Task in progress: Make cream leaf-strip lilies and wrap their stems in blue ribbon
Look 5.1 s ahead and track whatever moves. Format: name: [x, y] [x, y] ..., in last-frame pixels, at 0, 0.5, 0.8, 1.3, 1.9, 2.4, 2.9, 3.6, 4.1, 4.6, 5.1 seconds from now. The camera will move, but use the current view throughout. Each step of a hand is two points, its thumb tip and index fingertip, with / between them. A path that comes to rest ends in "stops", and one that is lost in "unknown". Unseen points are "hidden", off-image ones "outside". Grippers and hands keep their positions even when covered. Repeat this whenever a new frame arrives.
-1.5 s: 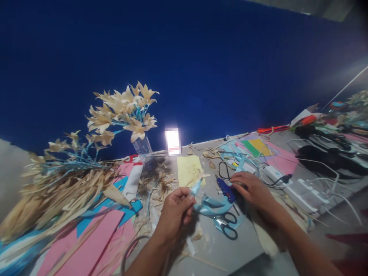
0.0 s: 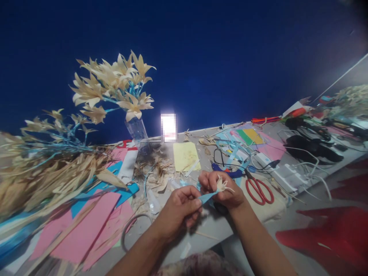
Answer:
cream lily with blue ribbon-wrapped stem: [213, 193] [208, 185] [203, 180] [202, 183] [199, 182] [201, 182] [202, 184] [198, 185] [197, 184] [198, 187] [196, 184]
left hand: [203, 200]/[199, 203] [197, 199]/[198, 205] [195, 197]/[196, 200] [196, 192]/[190, 196] [190, 196]/[194, 201] [196, 191]/[189, 194] [194, 197]/[194, 201] [193, 197]/[190, 191] [193, 195]/[189, 192] [195, 196]/[191, 195] [194, 190]/[190, 196]
right hand: [220, 200]/[214, 191] [212, 188]/[209, 183] [206, 178]/[202, 174] [207, 185]/[200, 178] [199, 178]/[200, 176] [210, 182]/[200, 178] [203, 179]/[205, 181] [200, 184]/[198, 188] [199, 187]/[197, 191] [197, 192]/[197, 192] [195, 186]/[199, 191]

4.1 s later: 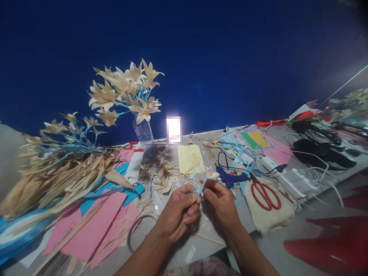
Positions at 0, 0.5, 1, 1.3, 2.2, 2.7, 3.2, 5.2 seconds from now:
cream lily with blue ribbon-wrapped stem: [202, 186] [204, 189] [202, 186] [199, 187] [180, 168] [185, 173] [188, 178] [177, 188]
left hand: [199, 197]/[194, 194] [201, 198]/[197, 197] [200, 192]/[195, 198] [195, 194]/[193, 197] [176, 178]/[174, 177] [180, 181]/[177, 181] [183, 186]/[180, 187] [171, 197]/[172, 203]
right hand: [204, 189]/[202, 193] [203, 194]/[203, 194] [200, 188]/[204, 193] [197, 186]/[199, 192] [188, 171]/[188, 175] [198, 164]/[198, 185] [189, 177]/[188, 177] [175, 197]/[178, 204]

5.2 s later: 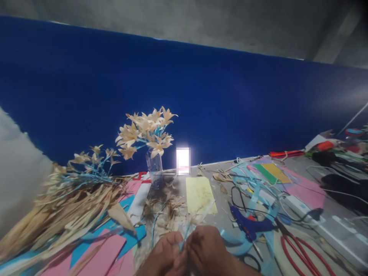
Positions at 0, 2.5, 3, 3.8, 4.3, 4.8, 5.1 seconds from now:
cream lily with blue ribbon-wrapped stem: [186, 233] [204, 250] [207, 251] [190, 229] [188, 222] [193, 224] [194, 224]
left hand: [180, 247]/[180, 256] [194, 266]/[191, 275] [195, 270]/[195, 274] [186, 241]/[182, 244] [186, 234]/[180, 238] [188, 241]/[185, 242] [186, 238]/[185, 241]

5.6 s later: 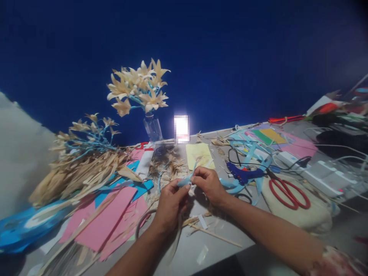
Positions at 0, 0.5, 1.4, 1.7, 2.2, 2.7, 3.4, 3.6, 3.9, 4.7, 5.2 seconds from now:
dark blue hot glue gun: [241, 175] [241, 175] [237, 172] [254, 161] [216, 194] [206, 198] [207, 197] [206, 198] [206, 198] [207, 198] [227, 175]
cream lily with blue ribbon-wrapped stem: [194, 171] [192, 171] [188, 169] [186, 170] [183, 171] [186, 171] [187, 170] [188, 172] stops
left hand: [192, 185]/[187, 186] [191, 183]/[185, 182] [189, 183]/[180, 188] [188, 182]/[179, 189] [185, 181]/[178, 187] [184, 182]/[180, 186] [184, 183]/[181, 188] [185, 185]/[181, 189] stops
right hand: [190, 179]/[193, 183] [189, 179]/[192, 182] [246, 174]/[236, 169] [256, 167]/[249, 155] [224, 197]/[213, 188] [215, 203]/[207, 201] [214, 200]/[211, 200] [212, 202]/[212, 203] [213, 201]/[213, 202] [213, 204]/[216, 205] [237, 178]/[234, 177]

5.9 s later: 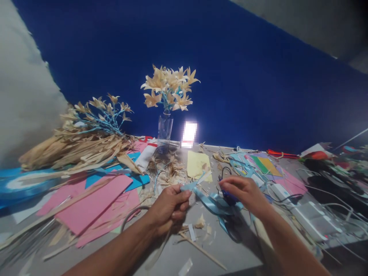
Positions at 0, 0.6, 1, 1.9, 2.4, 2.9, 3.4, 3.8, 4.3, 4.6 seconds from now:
dark blue hot glue gun: [231, 196] [231, 196] [231, 196] [231, 196] [231, 196] [231, 196] [231, 196] [234, 193] [254, 183] [222, 212]
cream lily with blue ribbon-wrapped stem: [199, 181] [202, 187] [201, 185] [201, 190] [206, 186] [204, 188] [202, 185] [198, 171] [195, 169] [195, 175]
left hand: [196, 193]/[188, 198] [195, 195]/[191, 203] [195, 194]/[190, 208] [194, 196]/[192, 212] [195, 194]/[192, 205] [197, 197]/[193, 204] [195, 191]/[189, 197] [192, 183]/[184, 192] [189, 180]/[180, 188] [190, 185]/[184, 191]
right hand: [223, 185]/[220, 188] [205, 180]/[209, 185] [207, 178]/[203, 180] [209, 179]/[206, 183] [204, 184]/[202, 186] [205, 185]/[203, 191] [222, 192]/[221, 199] [240, 196]/[232, 191] [244, 197]/[241, 184] [213, 223]/[214, 217]

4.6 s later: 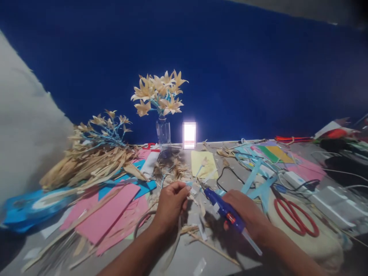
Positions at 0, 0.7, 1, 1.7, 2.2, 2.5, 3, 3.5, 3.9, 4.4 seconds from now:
dark blue hot glue gun: [224, 209] [219, 212] [219, 210] [237, 197] [237, 188] [229, 192] [235, 191] stops
cream lily with blue ribbon-wrapped stem: [197, 174] [198, 177] [200, 178] [199, 176] [202, 174] [201, 175] [207, 182] [206, 182] [206, 182] [203, 183]
left hand: [193, 185]/[189, 192] [194, 190]/[191, 198] [195, 191]/[193, 199] [195, 189]/[190, 197] [196, 188]/[192, 198] [196, 187]/[192, 197] [200, 195]/[196, 205] [199, 195]/[200, 203] [196, 199]/[199, 207] [198, 191]/[198, 200]
right hand: [221, 220]/[222, 214] [213, 223]/[219, 216] [215, 224]/[220, 218] [243, 202]/[239, 202] [248, 194]/[240, 188] [244, 196]/[230, 191] [209, 184]/[202, 179] [204, 178]/[213, 184] [200, 177]/[210, 187] [203, 179]/[200, 182]

